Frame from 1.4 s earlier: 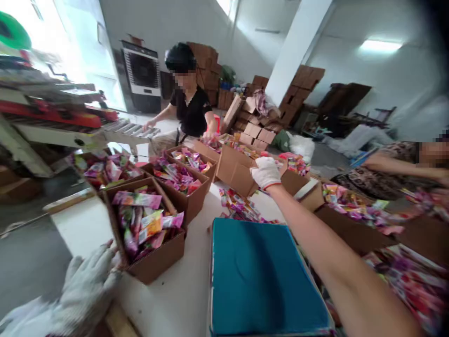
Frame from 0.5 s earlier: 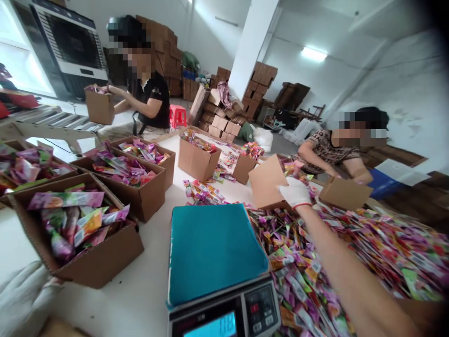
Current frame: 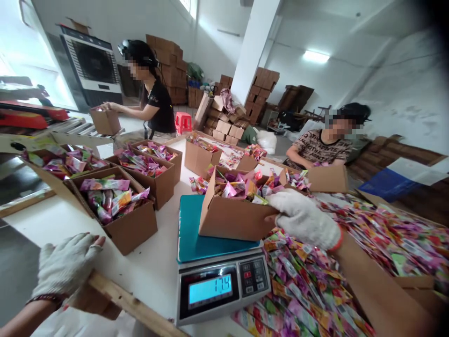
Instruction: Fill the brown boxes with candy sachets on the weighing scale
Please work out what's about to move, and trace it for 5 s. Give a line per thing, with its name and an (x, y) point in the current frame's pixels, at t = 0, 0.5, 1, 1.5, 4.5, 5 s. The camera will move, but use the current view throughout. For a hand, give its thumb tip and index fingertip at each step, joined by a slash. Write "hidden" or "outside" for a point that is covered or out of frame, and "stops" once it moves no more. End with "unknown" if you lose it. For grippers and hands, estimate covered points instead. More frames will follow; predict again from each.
brown box of candy sachets: (240, 206) (239, 212) (239, 212) (239, 212) (194, 163) (191, 160)
left hand: (100, 239)/(99, 244) (104, 239)/(97, 247) (103, 239)/(97, 249) (106, 239)/(98, 247) (98, 252)/(106, 249) unknown
right hand: (269, 214)/(269, 215) (261, 206)/(265, 156) (250, 176)/(255, 184) unknown

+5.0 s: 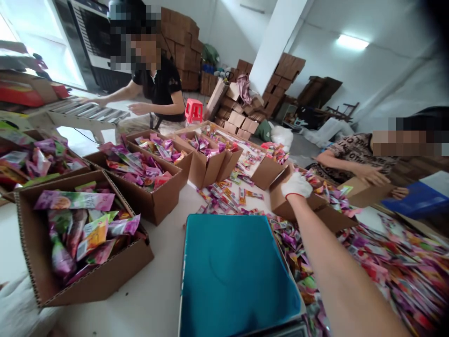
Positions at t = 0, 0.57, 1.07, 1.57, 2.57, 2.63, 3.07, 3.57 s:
brown box of candy sachets: (295, 196) (331, 216) (306, 287) stops
right hand: (283, 179)/(292, 173) (381, 225)/(371, 204) outside (391, 261)/(385, 208) (364, 244)/(353, 224) (314, 240)/(304, 219) (330, 235)/(327, 219) outside

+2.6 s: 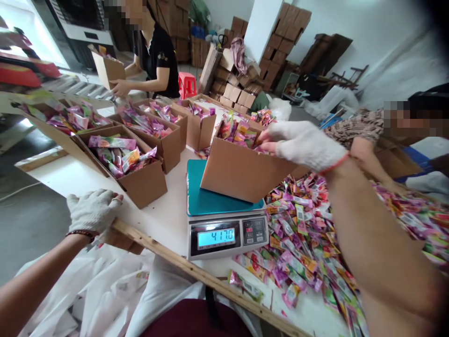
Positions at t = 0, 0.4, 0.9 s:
right hand: (260, 147)/(258, 141) (262, 136)/(266, 132) (362, 153)/(373, 143)

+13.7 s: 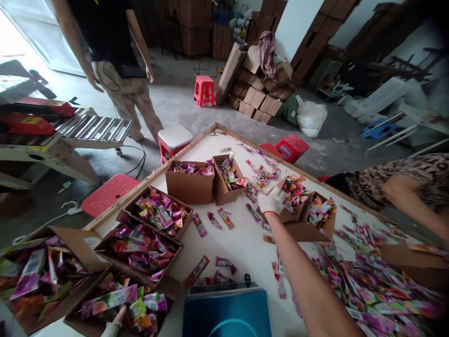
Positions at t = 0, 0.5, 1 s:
brown box of candy sachets: hidden (144, 276) (152, 255)

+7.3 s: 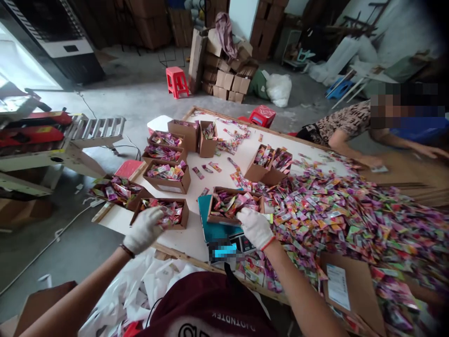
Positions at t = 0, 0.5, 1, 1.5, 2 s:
few pink candy sachets: (246, 201) (279, 217) hidden hidden hidden
left hand: (164, 223)/(166, 216) (160, 236)/(165, 225) (214, 193)/(215, 188) (231, 190)/(232, 190) (274, 210)/(280, 195)
right hand: (243, 222)/(239, 222) (276, 217)/(276, 205) (254, 211)/(252, 206) (251, 203)/(243, 200) (325, 225)/(325, 207)

